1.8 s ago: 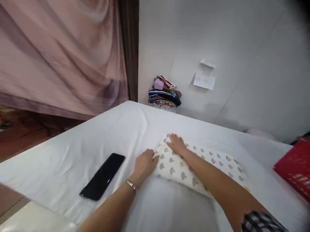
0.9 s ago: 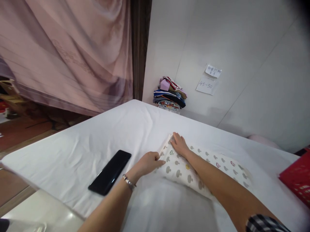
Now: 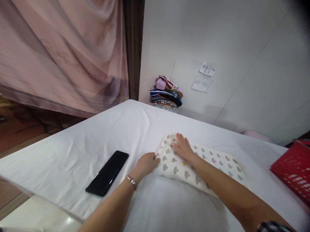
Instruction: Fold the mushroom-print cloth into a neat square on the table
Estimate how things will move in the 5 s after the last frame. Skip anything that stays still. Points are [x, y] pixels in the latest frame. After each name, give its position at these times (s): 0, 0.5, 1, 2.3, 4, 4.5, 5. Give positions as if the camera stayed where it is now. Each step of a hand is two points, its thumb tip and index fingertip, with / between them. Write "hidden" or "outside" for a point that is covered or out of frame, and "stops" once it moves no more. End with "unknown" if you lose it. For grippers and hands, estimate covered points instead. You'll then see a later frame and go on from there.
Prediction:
mushroom-print cloth: [199, 165] [200, 165] [203, 167] [203, 167] [199, 169] [186, 156] [190, 159]
left hand: [157, 160]/[156, 163] [158, 158]/[155, 162] [164, 153]/[158, 148] [166, 150]/[159, 143] [170, 133]/[161, 129] [174, 128]/[168, 124] unknown
right hand: [173, 144]/[175, 136] [186, 163]/[182, 150] [187, 184]/[184, 164] [204, 158]/[205, 149] [222, 170]/[224, 173] [217, 191]/[213, 194] [212, 189]/[210, 197]

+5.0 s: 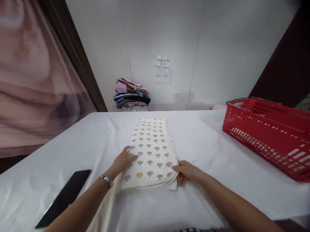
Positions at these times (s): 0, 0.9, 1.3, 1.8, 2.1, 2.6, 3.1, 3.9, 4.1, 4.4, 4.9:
right hand: [171, 168]/[172, 174] [171, 152]/[172, 153] [172, 154]/[173, 156] [172, 155]/[173, 156] [171, 154]/[172, 156] [170, 155]/[172, 158] [171, 156]/[173, 157] [174, 150]/[174, 152] [173, 141]/[173, 142] [167, 127]/[168, 126] [165, 124]/[166, 124]

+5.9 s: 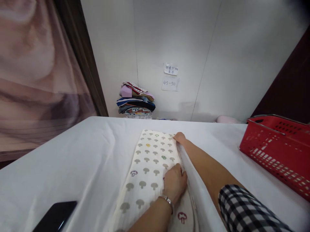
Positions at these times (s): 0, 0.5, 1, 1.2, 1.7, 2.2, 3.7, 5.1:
mushroom-print cloth: [156, 172] [157, 172] [156, 172] [156, 171] [156, 172] [156, 173] [160, 192] [158, 193]
left hand: [183, 172]/[181, 174] [183, 172]/[181, 174] [183, 172]/[181, 174] [184, 174]/[182, 173] [189, 180]/[187, 178] [186, 180]/[188, 180] outside/[133, 218] outside/[108, 228]

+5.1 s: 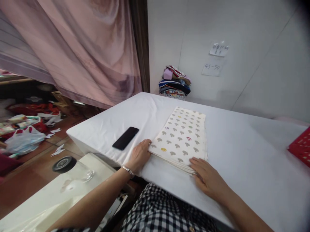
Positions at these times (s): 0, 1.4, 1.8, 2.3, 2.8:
mushroom-print cloth: [182, 137] [181, 147] [185, 134] [185, 131] [185, 130]
left hand: [146, 150]/[152, 142] [152, 167]/[161, 159] [165, 120]/[169, 123] [172, 116]/[172, 119] [169, 115]/[168, 120]
right hand: [197, 175]/[189, 166] [207, 184]/[197, 177] [215, 135]/[210, 131] [204, 127]/[209, 125] [203, 127]/[209, 126]

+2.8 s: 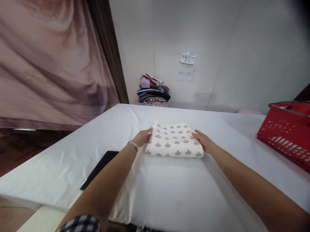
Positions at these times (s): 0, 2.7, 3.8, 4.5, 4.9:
mushroom-print cloth: [174, 140] [175, 151] [170, 145] [171, 145] [170, 140]
left hand: [154, 128]/[154, 132] [159, 125]/[156, 127] [173, 116]/[169, 116] [160, 124]/[155, 121] [157, 127]/[153, 121]
right hand: [191, 134]/[195, 130] [192, 133]/[192, 128] [191, 139]/[192, 132] [191, 140]/[190, 133] [190, 146]/[188, 138]

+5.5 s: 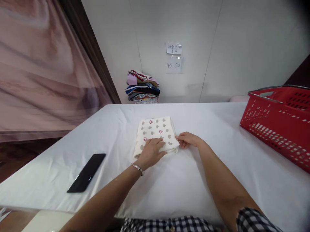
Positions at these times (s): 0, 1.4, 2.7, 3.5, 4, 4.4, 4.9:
left hand: [165, 152]/[165, 144] [137, 159]/[140, 149] [131, 160]/[139, 148] [152, 140]/[148, 134] unknown
right hand: [174, 137]/[178, 141] [158, 150]/[157, 141] [162, 157]/[159, 143] [161, 158]/[158, 143] [175, 132]/[173, 130] [170, 132]/[171, 135] [169, 136]/[171, 137]

